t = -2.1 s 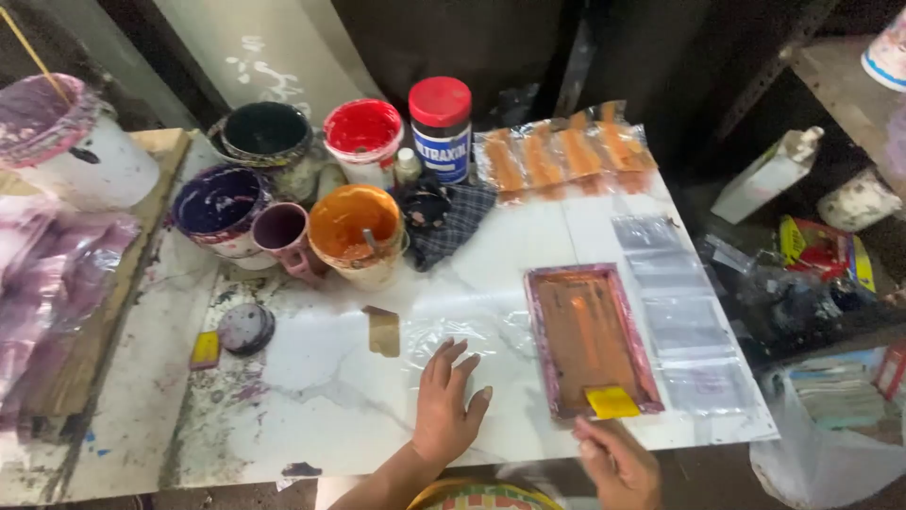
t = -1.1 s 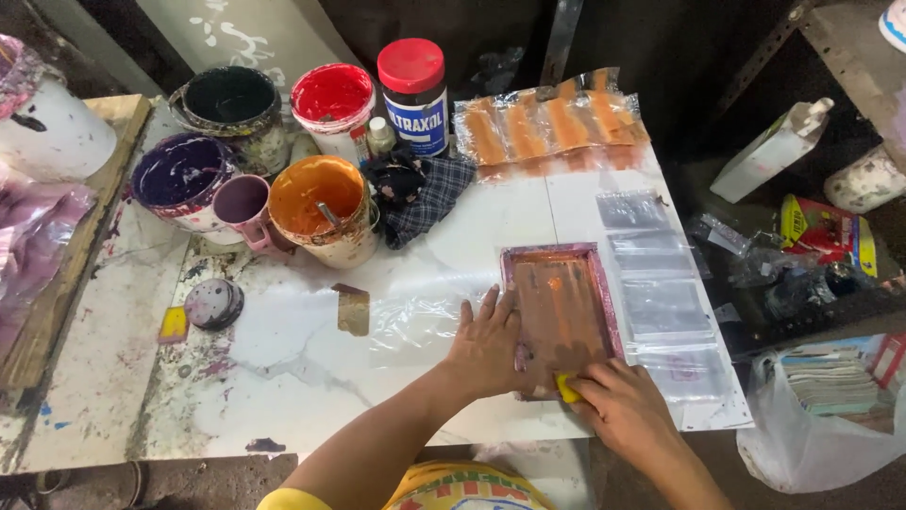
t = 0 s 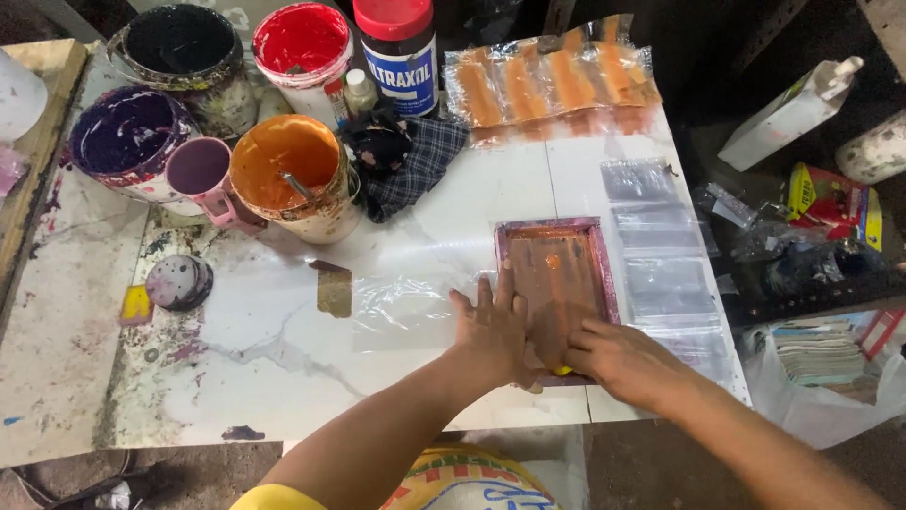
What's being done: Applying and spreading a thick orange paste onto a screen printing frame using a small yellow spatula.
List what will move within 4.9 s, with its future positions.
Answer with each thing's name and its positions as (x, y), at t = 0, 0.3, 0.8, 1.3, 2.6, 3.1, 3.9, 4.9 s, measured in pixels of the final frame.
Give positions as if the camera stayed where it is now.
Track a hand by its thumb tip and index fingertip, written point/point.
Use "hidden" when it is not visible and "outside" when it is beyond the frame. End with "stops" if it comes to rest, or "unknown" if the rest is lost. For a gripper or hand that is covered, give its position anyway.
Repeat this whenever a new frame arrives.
small yellow spatula: (563, 370) (580, 334) (562, 248) (565, 247) (558, 319) (538, 249) (578, 286) (546, 237)
right hand: (574, 355)/(583, 371) (591, 325)/(592, 335) (561, 255)/(573, 256) (562, 255)/(575, 254) (559, 331)/(563, 322) (546, 250)/(545, 251) (574, 300)/(583, 292) (560, 240)/(566, 245)

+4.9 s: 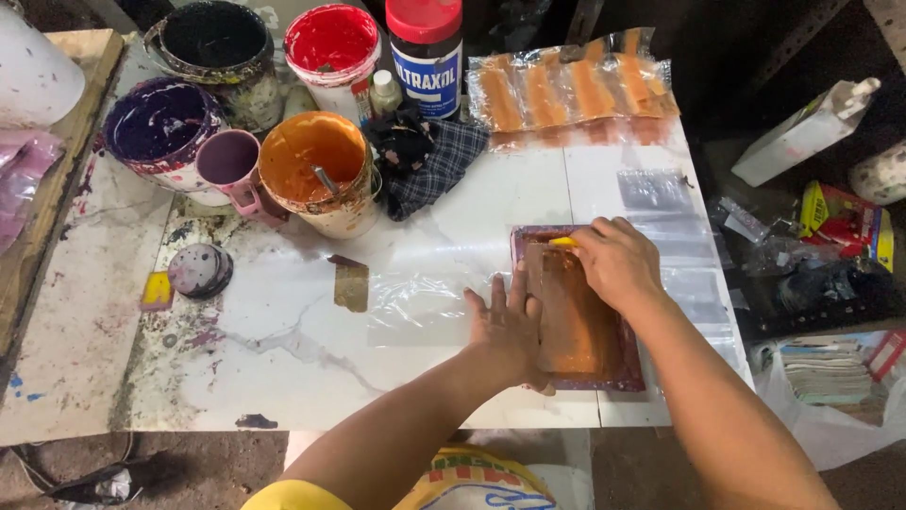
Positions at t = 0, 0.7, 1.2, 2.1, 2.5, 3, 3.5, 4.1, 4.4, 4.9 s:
small yellow spatula: (563, 242) (574, 340) (574, 257) (571, 294) (575, 362) (584, 259) (575, 251) (572, 282) (574, 343) (573, 260)
right hand: (577, 246)/(582, 251) (603, 355)/(580, 332) (577, 267)/(583, 262) (585, 299)/(585, 307) (601, 372)/(585, 361) (581, 268)/(594, 264) (586, 260)/(590, 254) (588, 288)/(584, 293) (601, 358)/(587, 341) (576, 271)/(584, 264)

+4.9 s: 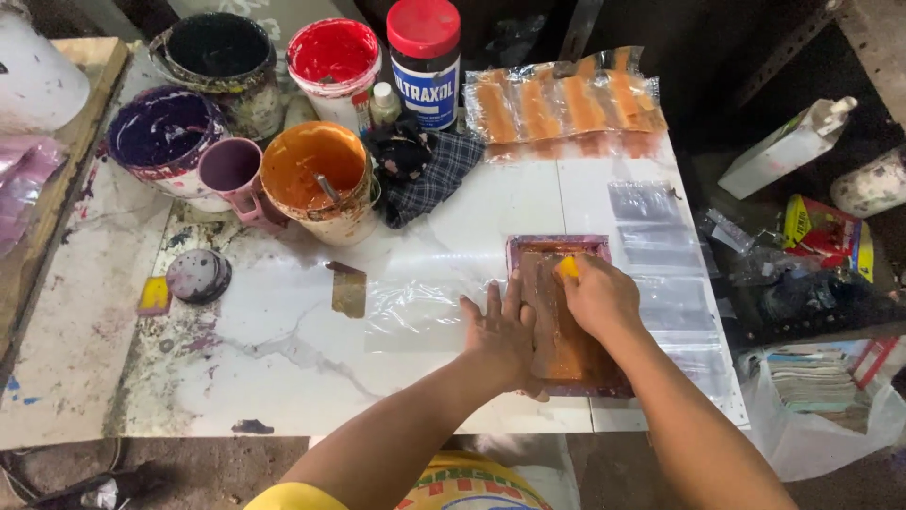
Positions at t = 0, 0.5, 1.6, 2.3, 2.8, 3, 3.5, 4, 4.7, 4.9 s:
small yellow spatula: (566, 268) (566, 271) (561, 332) (571, 272) (559, 253) (555, 253) (567, 352) (579, 295) (556, 339) (567, 353)
left hand: (543, 400)/(519, 316) (558, 394)/(527, 313) (567, 391)/(525, 313) (573, 396)/(528, 311) (569, 395)/(525, 316) (576, 396)/(525, 315) (570, 396)/(527, 315) (571, 398)/(525, 314) (568, 395)/(528, 313) (564, 395)/(526, 314)
right hand: (569, 279)/(576, 272) (568, 284)/(570, 267) (577, 334)/(574, 341) (569, 279)/(580, 283) (573, 261)/(574, 263) (568, 256)/(574, 268) (588, 364)/(584, 362) (577, 306)/(582, 308) (571, 331)/(564, 341) (589, 360)/(585, 360)

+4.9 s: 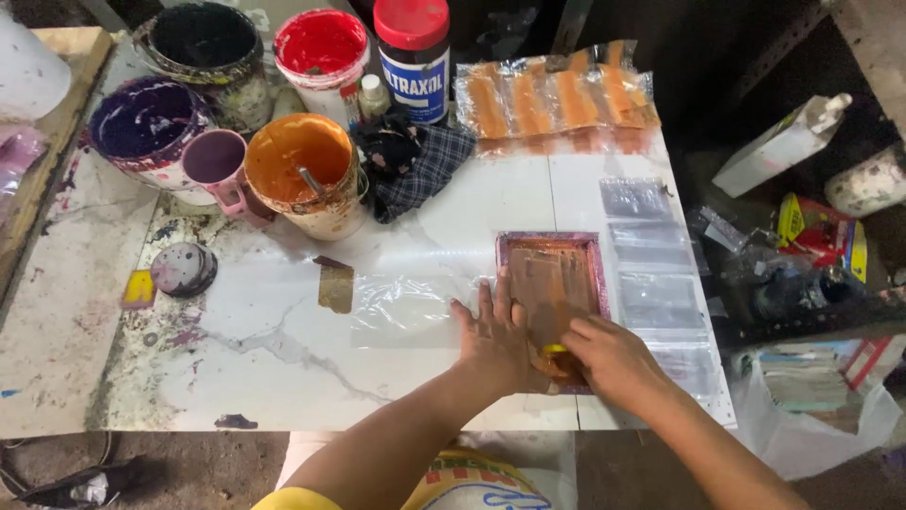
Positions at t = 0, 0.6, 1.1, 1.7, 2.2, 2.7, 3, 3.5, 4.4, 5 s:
small yellow spatula: (555, 348) (562, 265) (559, 251) (557, 342) (576, 287) (562, 265) (554, 247) (552, 326) (567, 268) (552, 248)
right hand: (577, 355)/(573, 356) (563, 277)/(573, 275) (571, 260)/(571, 256) (580, 354)/(576, 356) (574, 298)/(580, 288) (563, 276)/(568, 260) (565, 257)/(565, 254) (567, 324)/(555, 333) (570, 275)/(580, 276) (566, 254)/(568, 259)

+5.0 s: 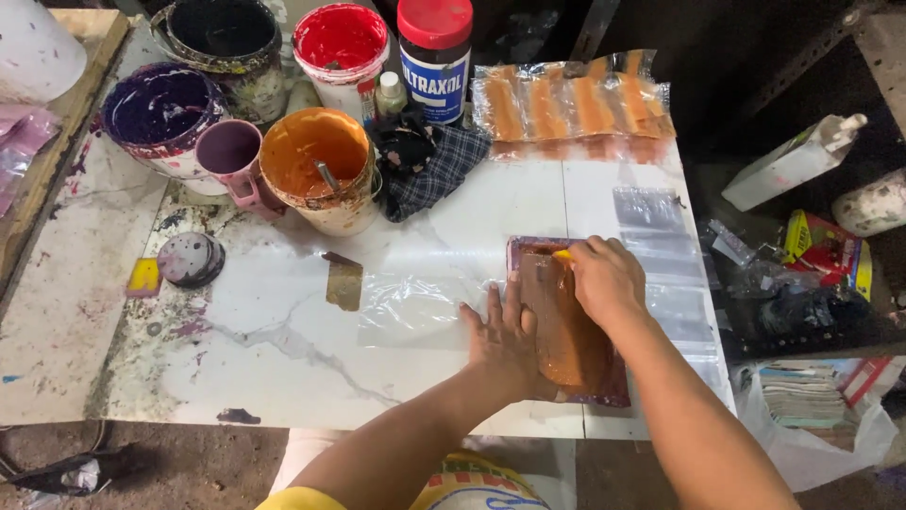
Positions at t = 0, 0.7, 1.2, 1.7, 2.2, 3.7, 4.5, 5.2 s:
small yellow spatula: (562, 255) (562, 374) (586, 275) (570, 273) (553, 276) (581, 261) (566, 367) (574, 271)
right hand: (576, 261)/(578, 267) (599, 389)/(575, 377) (584, 277)/(593, 274) (569, 281)/(579, 279) (565, 280)/(566, 284) (586, 271)/(594, 268) (604, 381)/(584, 371) (570, 281)/(577, 279)

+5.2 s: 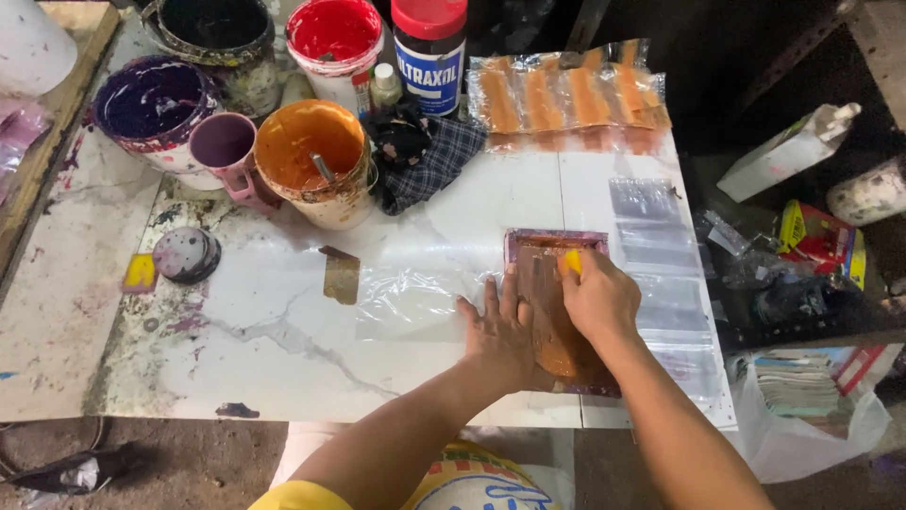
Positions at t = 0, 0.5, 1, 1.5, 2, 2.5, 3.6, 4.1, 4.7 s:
small yellow spatula: (571, 262) (554, 244) (553, 349) (580, 270) (571, 258) (556, 257) (572, 261) (570, 251) (552, 342)
right hand: (567, 272)/(574, 269) (564, 248)/(562, 251) (572, 359)/(569, 356) (581, 272)/(589, 272) (571, 269)/(583, 266) (572, 258)/(576, 270) (572, 269)/(582, 275) (575, 260)/(582, 265) (572, 349)/(566, 349)

